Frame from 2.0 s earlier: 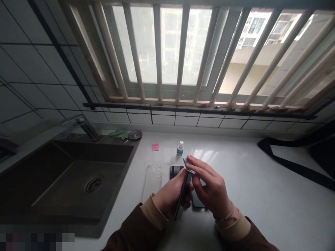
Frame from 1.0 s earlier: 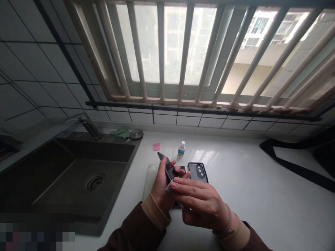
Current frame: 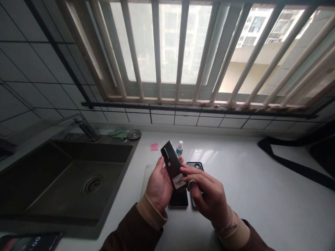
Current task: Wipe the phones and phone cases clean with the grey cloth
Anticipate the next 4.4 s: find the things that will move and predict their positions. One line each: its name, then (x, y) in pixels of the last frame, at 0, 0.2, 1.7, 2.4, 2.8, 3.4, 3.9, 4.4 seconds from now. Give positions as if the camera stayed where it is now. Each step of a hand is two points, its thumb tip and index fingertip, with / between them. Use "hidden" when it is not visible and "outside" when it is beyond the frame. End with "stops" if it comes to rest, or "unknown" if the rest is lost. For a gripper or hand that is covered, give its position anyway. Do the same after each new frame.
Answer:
grey phone with barcode sticker: (173, 165) (169, 169) (176, 176) (182, 191) (177, 179) (168, 173) (174, 174) (164, 171)
grey cloth: (192, 185) (190, 177) (197, 166) (184, 168) (173, 182) (189, 179) (174, 188) (171, 190)
left hand: (166, 157)/(176, 155) (157, 156)/(176, 152) (169, 159)/(183, 160) (181, 165)/(194, 170) (167, 157)/(185, 158) (157, 157)/(177, 159) (163, 160)/(181, 162) (156, 159)/(173, 158)
right hand: (193, 183)/(184, 182) (194, 169)/(185, 174) (205, 160)/(195, 159) (189, 172)/(179, 163) (181, 186)/(169, 179) (194, 168)/(184, 171) (179, 192)/(167, 186) (179, 202)/(167, 200)

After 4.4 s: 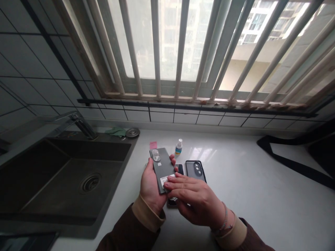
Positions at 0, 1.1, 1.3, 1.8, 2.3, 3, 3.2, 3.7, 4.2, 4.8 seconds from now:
grey phone with barcode sticker: (163, 170) (177, 179) (172, 176) (166, 169) (162, 167) (149, 168) (149, 168) (154, 169) (157, 173) (158, 173)
grey cloth: (170, 190) (182, 170) (178, 179) (183, 199) (184, 175) (168, 194) (172, 192) (182, 171) (170, 179) (171, 172)
left hand: (155, 157)/(172, 156) (173, 161)/(185, 162) (168, 161)/(181, 160) (158, 157)/(171, 155) (149, 156)/(165, 151) (132, 164)/(150, 154) (132, 164)/(147, 153) (140, 157)/(153, 160) (151, 159)/(169, 161) (152, 163)/(163, 163)
right hand: (178, 201)/(166, 200) (186, 173)/(177, 168) (182, 182)/(173, 180) (190, 193)/(179, 193) (189, 166)/(181, 169) (168, 190)/(159, 194) (175, 182)/(172, 192) (183, 172)/(178, 163) (180, 189)/(170, 176) (181, 187)/(170, 174)

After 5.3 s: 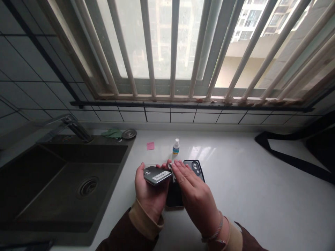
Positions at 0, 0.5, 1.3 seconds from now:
grey phone with barcode sticker: (157, 175) (160, 176) (181, 176)
grey cloth: (172, 172) (191, 175) hidden
left hand: (147, 164)/(156, 165) (166, 158)/(166, 161) (175, 166)/(175, 159)
right hand: (184, 181)/(171, 167) (195, 171)/(186, 167) (193, 170)/(183, 169)

